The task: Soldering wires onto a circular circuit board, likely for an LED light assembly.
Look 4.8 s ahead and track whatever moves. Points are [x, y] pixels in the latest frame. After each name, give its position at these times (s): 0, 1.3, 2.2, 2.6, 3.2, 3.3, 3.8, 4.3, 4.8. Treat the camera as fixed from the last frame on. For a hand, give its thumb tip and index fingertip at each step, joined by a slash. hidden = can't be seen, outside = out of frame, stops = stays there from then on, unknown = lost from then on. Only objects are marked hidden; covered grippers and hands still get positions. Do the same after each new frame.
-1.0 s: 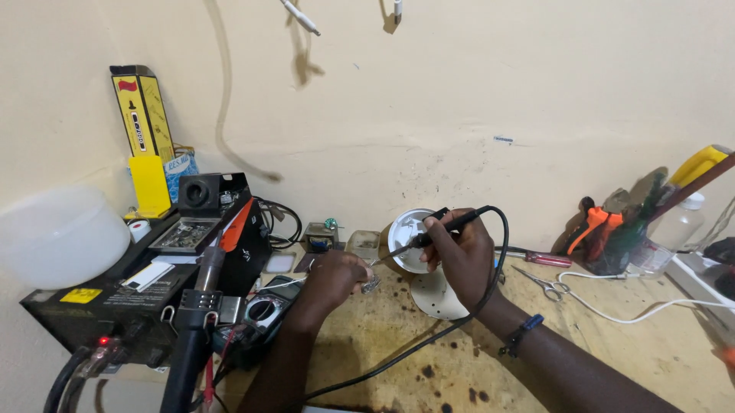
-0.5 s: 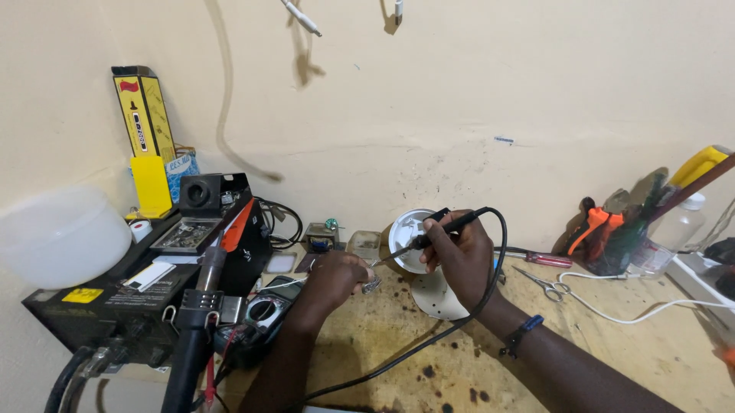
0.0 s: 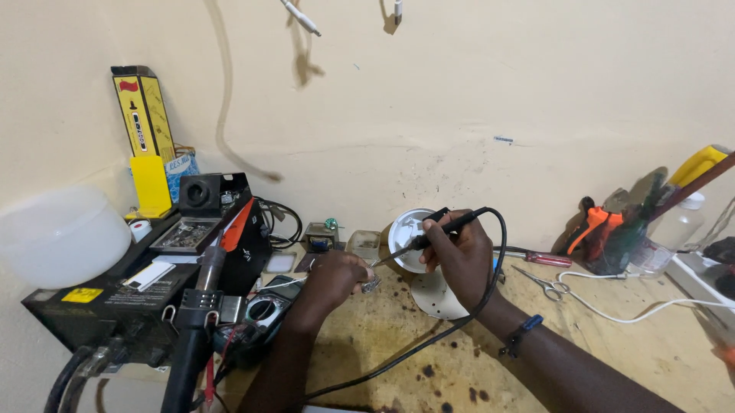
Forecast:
left hand: [366, 270]/[371, 275] [366, 272]/[372, 274] [363, 281]/[361, 293] [370, 290]/[361, 296] stops

